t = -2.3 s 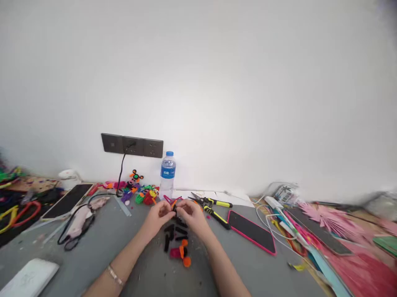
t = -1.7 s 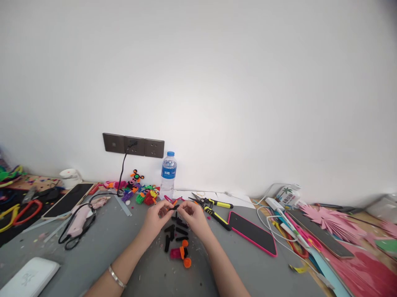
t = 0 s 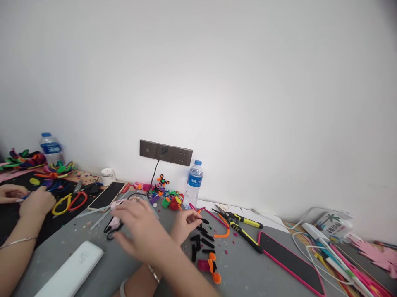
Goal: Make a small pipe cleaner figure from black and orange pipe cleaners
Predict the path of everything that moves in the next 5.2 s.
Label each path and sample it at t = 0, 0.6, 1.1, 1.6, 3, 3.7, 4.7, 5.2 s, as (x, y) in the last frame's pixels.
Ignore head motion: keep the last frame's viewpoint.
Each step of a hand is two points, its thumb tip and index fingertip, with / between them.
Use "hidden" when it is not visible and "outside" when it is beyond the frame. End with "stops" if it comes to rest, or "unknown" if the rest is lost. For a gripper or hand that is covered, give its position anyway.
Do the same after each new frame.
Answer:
pink hot glue gun: (116, 219) (121, 209) (122, 206) (219, 185) (222, 212) (220, 213) (217, 218) (228, 207)
short black pipe cleaner piece: (204, 221) (207, 224) (204, 222) hidden (193, 199) stops
orange pipe cleaner: (194, 215) (183, 212) (183, 210) hidden hidden hidden hidden hidden
left hand: (201, 220)/(203, 221) (204, 221)/(206, 224) (201, 219)/(203, 220) (196, 206)/(195, 208) (191, 200)/(188, 201) stops
right hand: (113, 235)/(106, 216) (115, 237)/(124, 225) (115, 223)/(129, 200) (204, 191)/(196, 182) (219, 218)/(209, 223) (217, 218)/(209, 225) (211, 223)/(212, 229) (229, 215)/(219, 216)

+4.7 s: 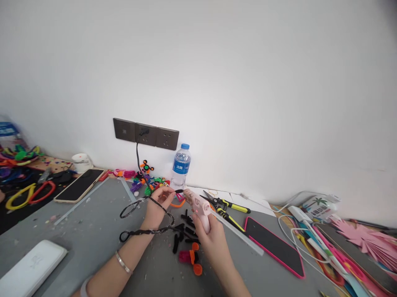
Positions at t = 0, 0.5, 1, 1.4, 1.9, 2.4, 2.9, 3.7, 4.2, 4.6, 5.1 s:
pink hot glue gun: (201, 208) (212, 198) (83, 188) (97, 205) (100, 211) stops
short black pipe cleaner piece: (179, 191) (178, 190) (186, 200) (186, 203) (187, 203) (189, 204) (191, 206) stops
left hand: (176, 193)/(175, 193) (175, 190)/(172, 192) (182, 200)/(180, 202) (183, 203)/(181, 204) unknown
right hand: (194, 214)/(195, 219) (212, 209)/(201, 209) (82, 220)/(104, 176) (93, 235)/(106, 196) (175, 210)/(170, 205) (207, 203)/(205, 201) (199, 209)/(198, 207) stops

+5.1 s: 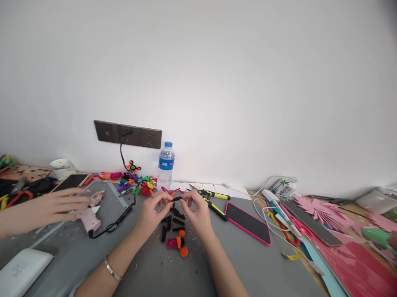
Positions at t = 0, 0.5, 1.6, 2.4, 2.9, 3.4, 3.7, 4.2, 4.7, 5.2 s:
left hand: (170, 201)/(171, 201) (167, 197)/(168, 197) (171, 200)/(172, 203) (173, 203)/(173, 207) (173, 205)/(173, 209) (174, 207)/(174, 206) (174, 206)/(174, 207) (172, 204)/(172, 203) (172, 203)/(172, 200) (172, 202)/(171, 200)
right hand: (183, 199)/(182, 201) (189, 196)/(186, 194) (183, 203)/(181, 200) (183, 206)/(183, 206) (183, 208)/(184, 210) (184, 206)/(185, 209) (185, 206)/(184, 210) (184, 205)/(181, 209) (186, 204)/(184, 207) (187, 203)/(185, 206)

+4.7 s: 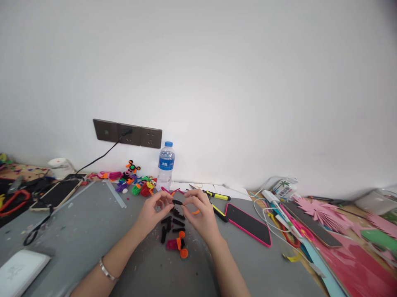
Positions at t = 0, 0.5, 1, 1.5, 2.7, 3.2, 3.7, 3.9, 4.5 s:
short black pipe cleaner piece: (177, 202) (178, 201) (185, 196) (185, 195) (183, 197) (184, 196) (182, 197) stops
right hand: (186, 205)/(184, 208) (187, 204)/(185, 207) (193, 199)/(191, 202) (192, 198)/(192, 201) (190, 199)/(190, 202) stops

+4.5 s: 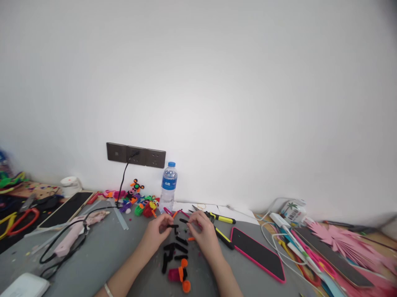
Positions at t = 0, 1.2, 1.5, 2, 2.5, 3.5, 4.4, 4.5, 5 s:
short black pipe cleaner piece: (184, 220) (192, 214) (192, 214) (193, 214) (193, 215) (196, 213) (195, 215) stops
orange pipe cleaner: (171, 219) (168, 221) (167, 221) (168, 225) (163, 230) (158, 205) (155, 209) (157, 209) (160, 212)
left hand: (171, 229)/(173, 223) (159, 224)/(165, 218) (157, 224)/(165, 219) (161, 220)/(167, 215) (163, 221)/(166, 219) (162, 211)/(166, 213) (155, 209)/(158, 210) (156, 209)/(160, 209) (160, 212)/(163, 210)
right hand: (191, 222)/(190, 225) (197, 218)/(198, 220) (199, 217)/(198, 220) (199, 217)/(198, 221) (198, 217)/(198, 221) (202, 216)/(202, 220) (200, 219)/(201, 221) stops

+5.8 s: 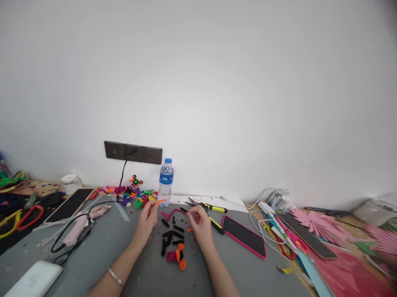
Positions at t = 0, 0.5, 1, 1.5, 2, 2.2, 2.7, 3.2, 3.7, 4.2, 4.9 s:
short black pipe cleaner piece: (184, 210) (184, 211) (184, 211) (184, 210) (181, 212) (180, 214) (177, 217) (175, 219) stops
orange pipe cleaner: (158, 203) (160, 211) (161, 210) (157, 206) (155, 201) (154, 202) (161, 215) (166, 216) (168, 214) stops
left hand: (159, 205)/(160, 206) (163, 213)/(163, 214) (160, 210)/(164, 211) (155, 206)/(159, 200) (150, 207)/(153, 195) (154, 205)/(156, 198) (157, 209)/(163, 206) (167, 217)/(169, 217) (167, 218)/(170, 219) (166, 218)/(170, 222) (167, 219)/(170, 224)
right hand: (190, 213)/(190, 216) (189, 213)/(189, 216) (190, 213)/(190, 216) (190, 213)/(190, 216) (187, 215)/(187, 219) (186, 216)/(185, 220) (184, 218)/(180, 221) (182, 219)/(178, 223) (181, 221)/(177, 224) (180, 221)/(178, 225) (179, 221)/(179, 222)

